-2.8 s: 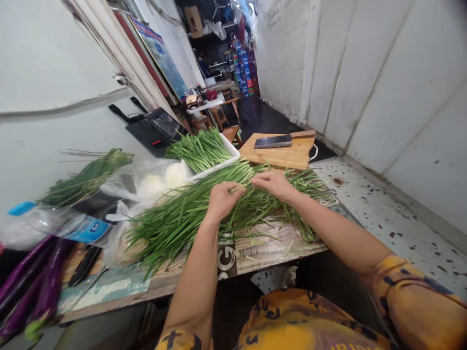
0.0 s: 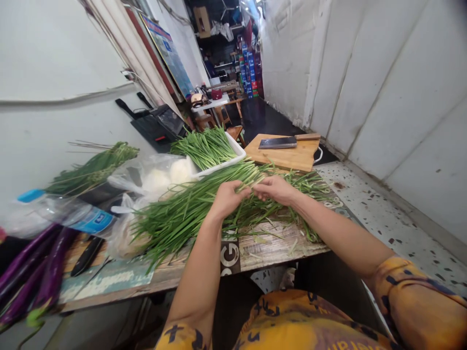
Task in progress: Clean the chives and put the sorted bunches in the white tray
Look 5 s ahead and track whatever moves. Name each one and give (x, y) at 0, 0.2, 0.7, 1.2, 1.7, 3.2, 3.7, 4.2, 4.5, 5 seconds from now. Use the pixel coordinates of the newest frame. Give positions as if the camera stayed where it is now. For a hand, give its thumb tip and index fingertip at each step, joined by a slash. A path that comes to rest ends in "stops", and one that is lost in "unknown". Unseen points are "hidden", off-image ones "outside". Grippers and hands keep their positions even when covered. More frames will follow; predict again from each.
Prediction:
small bunch of green chives: (242, 189) (239, 189) (233, 185) (239, 181) (239, 185) (219, 174) (217, 175) (216, 176) (215, 177) (244, 188)
left hand: (251, 190)/(249, 195) (248, 191)/(246, 197) (241, 185)/(240, 193) (239, 181)/(242, 178) (243, 183)/(244, 188) (224, 171)/(228, 172) unknown
right hand: (253, 186)/(256, 188) (260, 174)/(264, 178) (258, 165)/(260, 179) (248, 180)/(250, 186) (267, 171)/(268, 174) (244, 203)/(240, 187) (247, 220)/(239, 208) (244, 211)/(243, 205) (257, 172)/(253, 168) (257, 180)/(254, 181)

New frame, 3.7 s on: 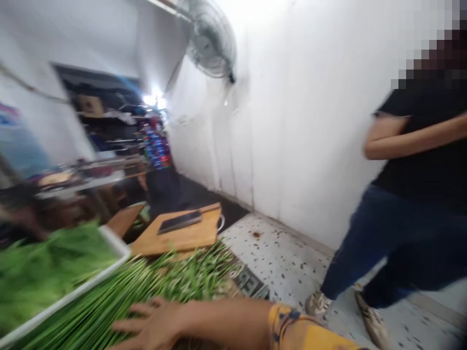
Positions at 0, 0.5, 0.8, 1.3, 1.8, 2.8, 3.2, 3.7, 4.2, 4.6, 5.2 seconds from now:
small bunch of green chives: (35, 334) (35, 336) (34, 337) (109, 321) (116, 333) (107, 328) (72, 339) (73, 332) (98, 328) (96, 324) (103, 321)
right hand: outside outside (141, 277)/(135, 273) (132, 295)/(130, 299) (152, 266)/(164, 272) (151, 278)/(157, 277) (146, 268)/(148, 272) (133, 266)/(137, 268) (118, 295)/(127, 292) (127, 295)/(134, 299) (130, 292)/(136, 299)

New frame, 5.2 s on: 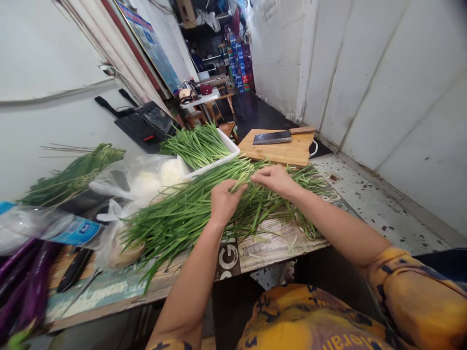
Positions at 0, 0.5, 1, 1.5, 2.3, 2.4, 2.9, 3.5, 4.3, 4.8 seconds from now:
small bunch of green chives: (238, 185) (234, 184) (226, 183) (236, 187) (236, 186) (237, 184) (233, 186) (234, 186) (231, 187) (227, 182)
left hand: (246, 185)/(245, 185) (243, 185)/(242, 184) (234, 181)/(235, 179) (245, 189)/(244, 194) (243, 189)/(242, 195) (241, 189)/(243, 193) (239, 189)/(239, 191) (242, 189)/(241, 195) stops
right hand: (251, 175)/(254, 181) (247, 178)/(250, 182) (252, 184)/(254, 184) (246, 178)/(253, 185) (254, 188)/(258, 192) (250, 186)/(256, 190) (256, 181)/(250, 172) (254, 169)/(254, 174) (252, 174)/(249, 174) (257, 163)/(260, 171)

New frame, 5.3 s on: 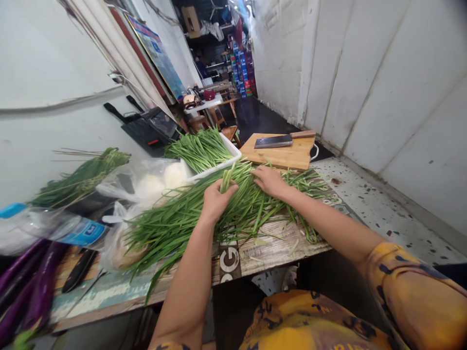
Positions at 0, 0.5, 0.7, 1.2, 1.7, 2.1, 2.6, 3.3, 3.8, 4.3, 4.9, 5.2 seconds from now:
small bunch of green chives: (225, 182) (234, 187) (235, 187) (236, 187) (236, 189) (226, 183) (235, 185) (234, 187) (234, 186) (232, 185) (220, 181) (233, 184)
left hand: (237, 185)/(234, 184) (240, 188)/(241, 189) (243, 190)/(243, 193) (244, 192)/(242, 198) (245, 193)/(242, 199) (235, 185)/(236, 189) (241, 189)/(242, 187) (240, 190)/(240, 191) (242, 189)/(241, 187) (238, 186)/(239, 182) (229, 180)/(226, 182) (239, 185)/(240, 184)
right hand: (256, 178)/(250, 175) (251, 183)/(251, 187) (246, 187)/(246, 188) (266, 176)/(264, 175) (254, 176)/(256, 183) (254, 186)/(255, 184) (252, 176)/(255, 188) (260, 182)/(257, 176) (248, 180)/(249, 183) (257, 179)/(252, 176) (265, 168)/(263, 167) (255, 178)/(254, 176)

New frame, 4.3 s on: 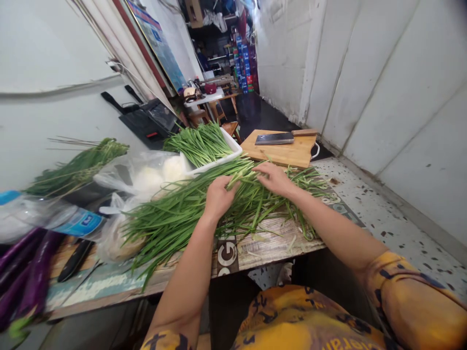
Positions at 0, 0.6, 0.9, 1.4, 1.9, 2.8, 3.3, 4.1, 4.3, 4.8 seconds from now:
small bunch of green chives: (233, 181) (220, 176) (233, 180) (231, 178) (235, 180) (228, 177) (236, 179) (238, 181) (238, 181) (226, 175)
left hand: (239, 182)/(240, 179) (229, 175)/(227, 178) (239, 181)/(240, 180) (242, 182)/(240, 188) (244, 183)/(243, 186) (237, 179)/(236, 183) (244, 184)/(243, 181) (245, 188)/(243, 185) (247, 189)/(244, 185) (236, 180)/(235, 178)
right hand: (258, 176)/(253, 173) (266, 165)/(264, 164) (256, 175)/(254, 173) (264, 165)/(262, 169) (253, 173)/(253, 176) (261, 173)/(256, 165) (251, 179)/(249, 172) (255, 183)/(252, 177) (255, 178)/(260, 187) (267, 166)/(273, 175)

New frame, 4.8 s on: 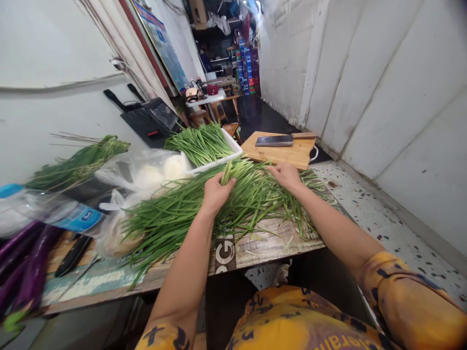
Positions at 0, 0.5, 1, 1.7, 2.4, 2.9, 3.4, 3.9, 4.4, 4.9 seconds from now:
small bunch of green chives: (226, 175) (225, 176) (234, 179) (238, 181) (235, 181) (228, 177) (227, 175) (230, 177) (238, 181) (238, 181)
left hand: (236, 180)/(235, 178) (237, 179)/(234, 179) (241, 186)/(239, 189) (245, 188)/(243, 185) (243, 188)/(241, 187) (239, 184)/(238, 185) (235, 180)/(233, 179) (237, 181)/(237, 180) (246, 186)/(245, 183) (245, 189)/(244, 187)
right hand: (267, 167)/(272, 177) (254, 183)/(248, 177) (255, 176)/(252, 177) (246, 182)/(252, 187) (254, 184)/(250, 181) (264, 166)/(273, 174) (257, 175)/(258, 175) (257, 171)/(259, 173) (248, 186)/(256, 190) (260, 182)/(259, 177)

